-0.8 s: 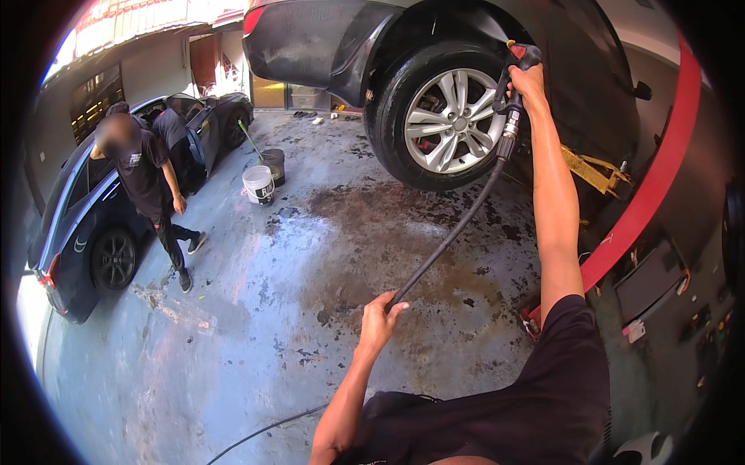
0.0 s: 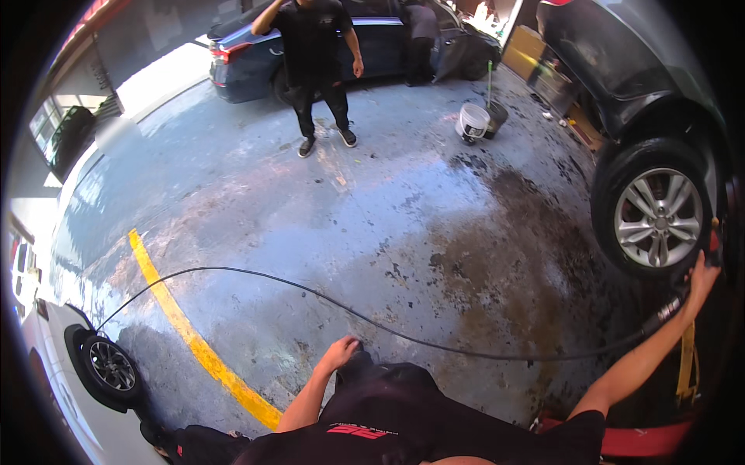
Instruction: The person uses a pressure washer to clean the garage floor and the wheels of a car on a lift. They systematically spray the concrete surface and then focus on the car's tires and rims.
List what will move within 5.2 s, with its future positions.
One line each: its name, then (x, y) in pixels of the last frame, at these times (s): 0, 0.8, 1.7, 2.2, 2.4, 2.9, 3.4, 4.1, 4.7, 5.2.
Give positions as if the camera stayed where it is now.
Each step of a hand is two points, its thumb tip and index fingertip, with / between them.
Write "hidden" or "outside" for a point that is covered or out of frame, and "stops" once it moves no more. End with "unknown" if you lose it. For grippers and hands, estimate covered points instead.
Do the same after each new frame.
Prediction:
black and red pressure washer gun: (710, 256) (569, 286) (497, 177) (466, 110) (449, 100) (429, 104) (427, 76) (480, 41) (508, 32) (515, 29)
black pressure hose: (407, 338) (358, 294) (373, 216) (359, 151) (344, 139) (345, 157) (342, 102) (402, 69) (440, 60) (465, 51)
dark smartphone: hidden hidden hidden hidden hidden (248, 109) (257, 82) hidden hidden hidden
left hand: (357, 349)/(357, 348) (292, 332)/(292, 332) (255, 256)/(252, 255) (246, 200)/(243, 197) (236, 179)/(234, 176) (237, 111)/(240, 112) (248, 82)/(250, 89) (354, 65)/(357, 72) (394, 49)/(394, 55) (481, 41)/(487, 40)
right hand: (701, 245)/(708, 245) (556, 293)/(579, 292) (482, 173)/(504, 183) (453, 109)/(466, 115) (437, 99)/(450, 104) (431, 102)/(427, 106) (420, 76)/(427, 80) (474, 41)/(481, 44) (505, 32)/(510, 33) (509, 32)/(519, 29)

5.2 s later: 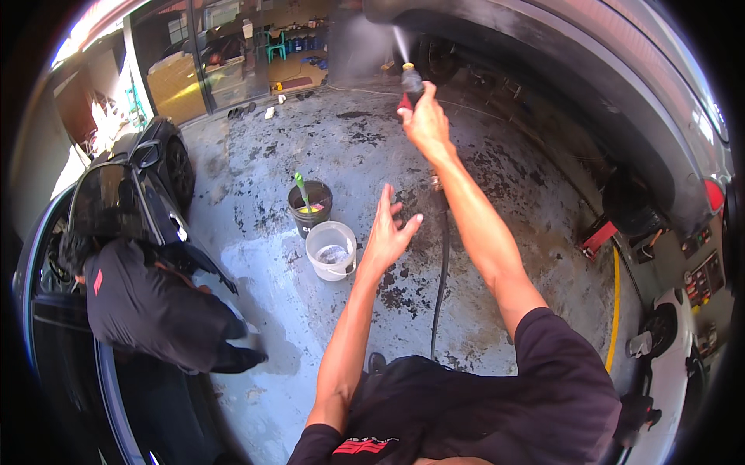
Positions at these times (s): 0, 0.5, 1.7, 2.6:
black and red pressure washer gun: (412, 91) (358, 86) (332, 76) (333, 91)
black pressure hose: (441, 285) (389, 255) (334, 238) (341, 251)
left hand: (419, 218)/(386, 186) (378, 133)/(364, 118) (332, 97)/(333, 110) (334, 118)/(336, 125)
right hand: (404, 111)/(428, 85) (343, 105)/(372, 78) (426, 366)/(445, 369) (419, 379)/(434, 382)

